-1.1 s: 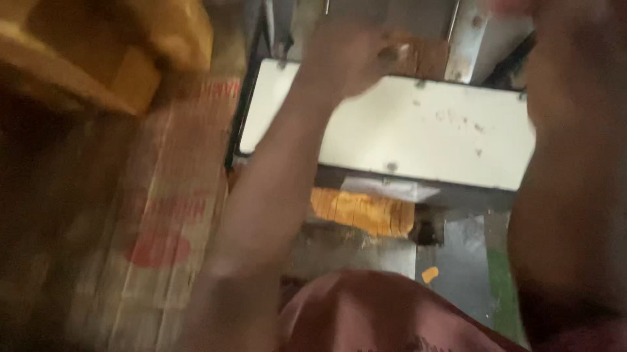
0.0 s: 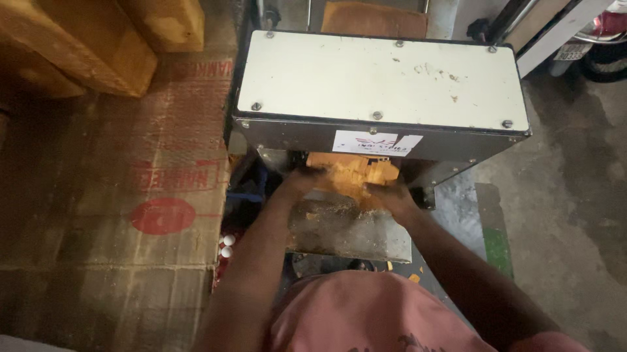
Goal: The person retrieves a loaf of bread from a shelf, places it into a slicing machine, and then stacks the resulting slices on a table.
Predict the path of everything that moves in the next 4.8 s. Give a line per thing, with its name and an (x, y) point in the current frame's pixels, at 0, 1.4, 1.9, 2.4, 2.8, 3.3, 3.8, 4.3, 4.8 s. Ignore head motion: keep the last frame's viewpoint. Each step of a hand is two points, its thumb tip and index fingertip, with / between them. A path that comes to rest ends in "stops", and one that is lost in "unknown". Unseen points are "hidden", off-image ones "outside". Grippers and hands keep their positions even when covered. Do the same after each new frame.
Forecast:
sliced bread loaf: (353, 176) (329, 223) (73, 222) (42, 229) (15, 231) (50, 211) (48, 219) (25, 222) (31, 230)
left hand: (326, 171)/(324, 168) (259, 214)/(271, 205) (34, 277)/(52, 252) outside outside outside (28, 286)/outside (15, 285)/outside outside
right hand: (366, 186)/(369, 175) (381, 264)/(379, 224) (34, 271)/(12, 232) outside (6, 165)/outside (76, 160)/(55, 164) (109, 218)/(77, 168) (53, 240)/(47, 199) (80, 228)/(46, 181)

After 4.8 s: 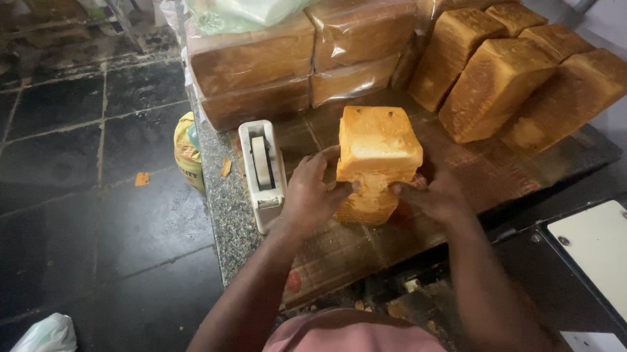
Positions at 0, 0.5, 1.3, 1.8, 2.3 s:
sliced bread loaf: (377, 162) (379, 164) (381, 164) (389, 166) (407, 162)
left hand: (356, 186)/(340, 149) (349, 187)/(335, 166) (347, 193)/(339, 191) (333, 169)/(359, 166) (375, 154)/(369, 136)
right hand: (394, 188)/(406, 151) (397, 186)/(409, 153) (399, 198)/(414, 189) (381, 210)/(389, 195) (403, 220)/(443, 188)

